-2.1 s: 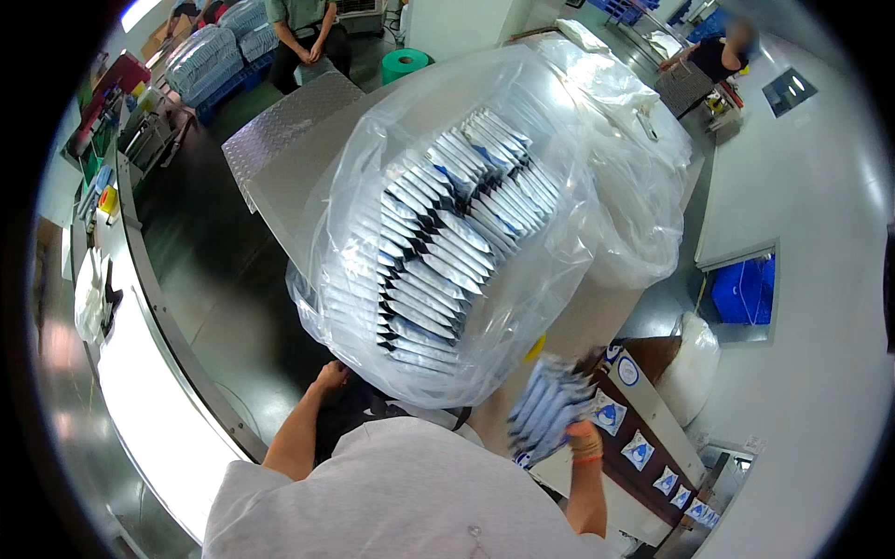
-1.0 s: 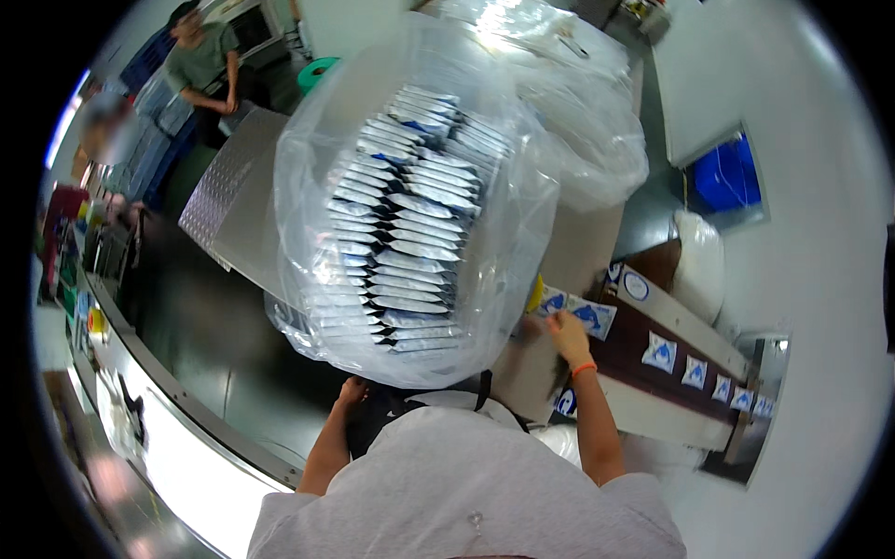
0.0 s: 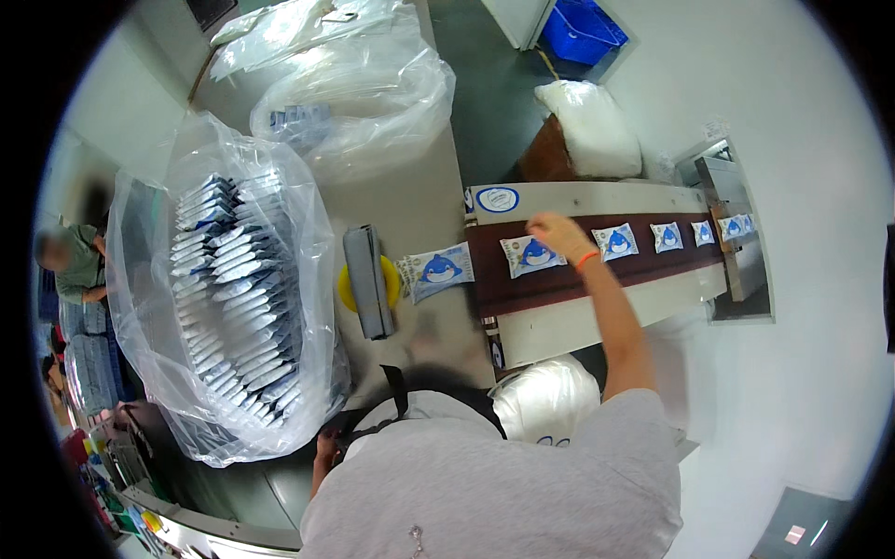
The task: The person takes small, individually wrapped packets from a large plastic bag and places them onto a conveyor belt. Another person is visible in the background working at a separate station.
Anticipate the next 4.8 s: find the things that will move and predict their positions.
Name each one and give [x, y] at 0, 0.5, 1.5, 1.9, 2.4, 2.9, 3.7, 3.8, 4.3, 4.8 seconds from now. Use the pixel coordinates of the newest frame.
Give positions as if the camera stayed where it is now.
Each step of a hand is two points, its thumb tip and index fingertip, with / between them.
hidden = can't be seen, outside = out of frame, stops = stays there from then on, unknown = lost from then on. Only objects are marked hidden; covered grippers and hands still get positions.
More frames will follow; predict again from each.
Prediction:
stack of blue and white packets: [436, 271] [436, 271] [446, 346] [214, 207] [233, 212] [231, 211] hidden hidden hidden hidden
left hand: [337, 428]/[339, 429] [346, 436]/[349, 439] [336, 432]/[340, 433] [348, 440]/[354, 441] [365, 455]/[370, 455] [350, 459]/[357, 459] [337, 421]/[341, 423] [336, 417]/[340, 419] [343, 437]/[346, 436] [329, 456]/[333, 455]
right hand: [535, 232]/[533, 228] [542, 249]/[538, 232] [469, 339]/[455, 315] [258, 207]/[244, 175] [256, 221]/[245, 181] [219, 241]/[221, 196] [442, 357]/[445, 353] [465, 333]/[466, 328] [549, 257]/[545, 239] [453, 302]/[436, 267]

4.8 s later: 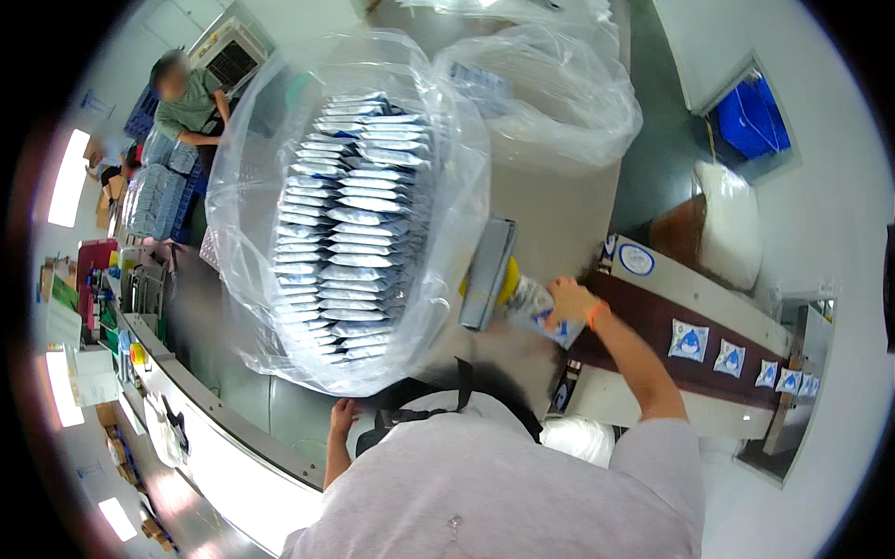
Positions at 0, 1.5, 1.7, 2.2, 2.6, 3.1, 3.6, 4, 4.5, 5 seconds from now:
large clear plastic bag of packets: [350, 217] [381, 184] [362, 192] [358, 194] [341, 210] [347, 211] [347, 211] [347, 211] [349, 219] [307, 247]
stack of blue and white packets: [545, 310] [393, 95] [383, 100] hidden hidden hidden hidden hidden hidden hidden
stack of blue and white packets: hidden hidden hidden hidden [560, 294] [560, 294] [548, 288] [519, 343] [530, 313] [299, 320]
left hand: [351, 397]/[354, 397] [410, 3]/outside [394, 11]/outside [363, 354]/[346, 340] [306, 408]/[304, 383] [358, 412]/[354, 363] [412, 402]/[414, 380] [223, 368]/[224, 355] [263, 331]/[252, 336] [201, 346]/[208, 354]
right hand: [551, 330]/[551, 290] [420, 127]/[425, 86] [400, 123]/[415, 85] [344, 201]/[356, 151] [362, 360]/[355, 319] [674, 327]/[675, 306] [555, 298]/[554, 273] [526, 359]/[530, 325] [545, 321]/[535, 291] [306, 351]/[286, 314]

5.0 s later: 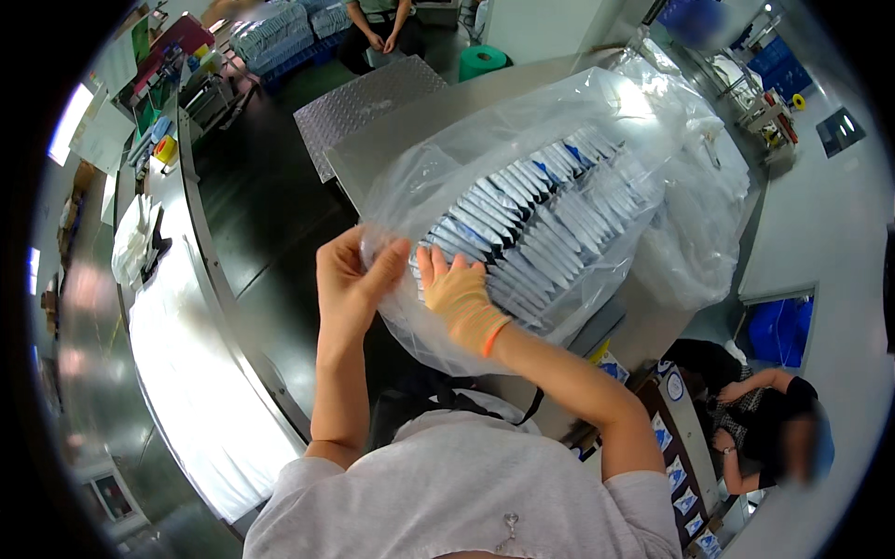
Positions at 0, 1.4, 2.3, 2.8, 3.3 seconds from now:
stack of blue and white packets: hidden [611, 374] [603, 371] [564, 416] [559, 215]
left hand: [410, 240]/[401, 252] [564, 378]/[549, 359] [488, 363]/[496, 351] [466, 200]/[480, 137] [424, 67]/[424, 91]
right hand: [425, 302]/[427, 255] [643, 433]/[652, 423] [602, 378]/[609, 349] [553, 428]/[583, 405] [555, 245]/[590, 183]

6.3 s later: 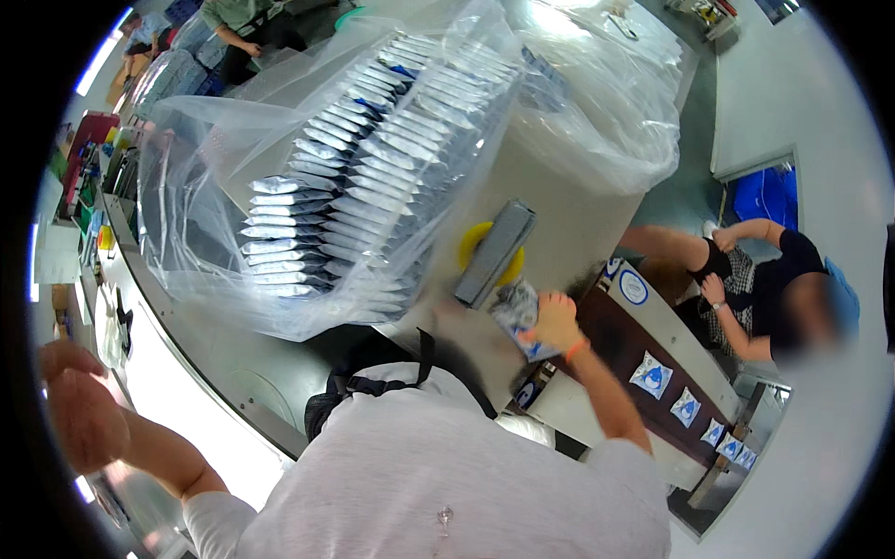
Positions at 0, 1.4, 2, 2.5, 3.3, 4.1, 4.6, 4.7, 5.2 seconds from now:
large clear plastic bag of packets: [336, 179] [358, 168] [336, 152] [336, 152] [336, 152] [336, 152] [377, 180] [382, 176] [360, 148]
stack of blue and white packets: [526, 319] [307, 146] hidden hidden hidden hidden hidden hidden hidden
stack of blue and white packets: hidden hidden [547, 293] [547, 293] [547, 293] [489, 340] [519, 158] [451, 116] [383, 108]
right hand: [524, 337]/[539, 300] [324, 155]/[350, 113] [457, 301]/[470, 291] [579, 336]/[582, 329] [608, 326]/[613, 310] [490, 365]/[507, 336] [475, 213]/[489, 152] [414, 149]/[428, 84] [314, 120]/[334, 81]

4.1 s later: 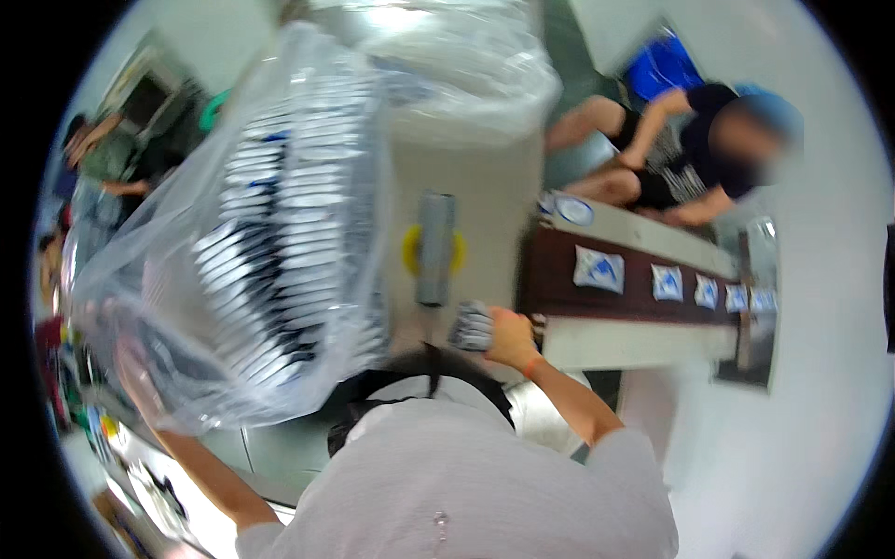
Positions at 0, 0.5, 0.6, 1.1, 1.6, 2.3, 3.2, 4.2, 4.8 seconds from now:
large clear plastic bag of packets: [252, 245] [298, 248] [300, 242] [266, 229] [249, 244] [249, 244] [249, 244] [272, 244] [252, 233]
stack of blue and white packets: [475, 328] [403, 158] [328, 156] [271, 183] [230, 205] hidden hidden hidden hidden
stack of blue and white packets: hidden hidden hidden hidden [498, 258] [498, 258] [495, 256] [271, 168] [248, 134]
left hand: [119, 364]/[124, 348] [198, 226]/[192, 175] [178, 229]/[171, 203] [115, 186]/[121, 178] [246, 364]/[255, 366] [350, 378]/[353, 379] [343, 405]/[346, 404] [182, 113]/[183, 107] [168, 71]/[166, 67]
right hand: [487, 349]/[488, 316] [385, 226]/[370, 168] [306, 203]/[290, 141] [217, 227]/[215, 184] [480, 305]/[488, 303] [489, 325]/[489, 324] [503, 265]/[490, 238] [301, 196]/[301, 134] [241, 157]/[258, 122]

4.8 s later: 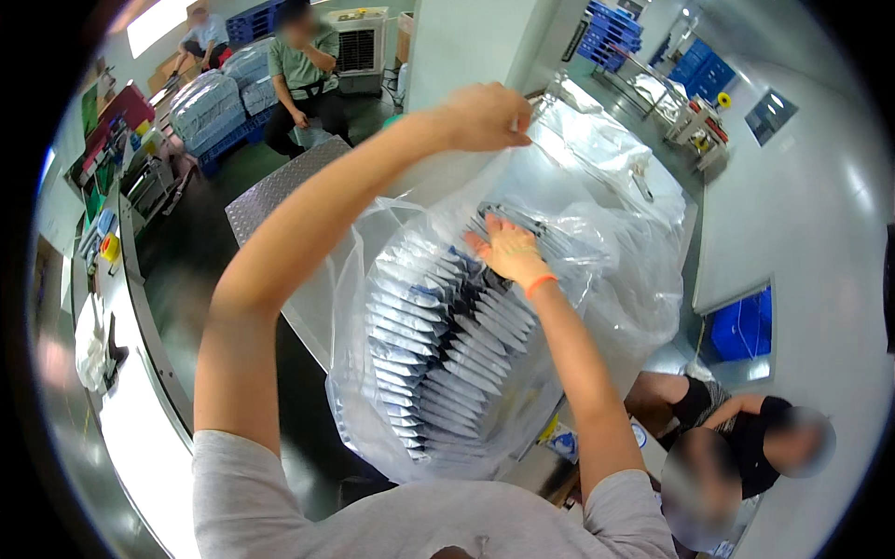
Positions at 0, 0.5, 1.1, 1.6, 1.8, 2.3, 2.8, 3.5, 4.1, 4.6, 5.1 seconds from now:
large clear plastic bag of packets: [450, 321] [456, 335] [456, 335] [456, 335] [456, 335] [456, 335] [456, 335] [473, 312] [471, 327] [452, 317] [457, 316]
stack of blue and white packets: hidden [561, 439] [561, 439] [561, 439] [561, 439] [556, 450] [533, 482] [568, 229] hidden hidden hidden
left hand: [519, 136]/[512, 123] [281, 398]/[278, 395] [361, 431]/[360, 434] [370, 456]/[369, 459] [368, 461]/[368, 462] [345, 451]/[346, 451] [343, 130]/[351, 103] [563, 129]/[566, 127] [563, 242]/[579, 217] [420, 445]/[396, 406] [437, 490]/[424, 437]
right hand: [471, 242]/[497, 222] [520, 479]/[523, 479] [502, 483]/[501, 483] [645, 496]/[648, 484] [629, 496]/[635, 482] [557, 462]/[558, 433] [528, 491]/[547, 472] [554, 242]/[571, 216] [506, 234]/[521, 217] [452, 423]/[461, 391] [476, 437]/[485, 411]

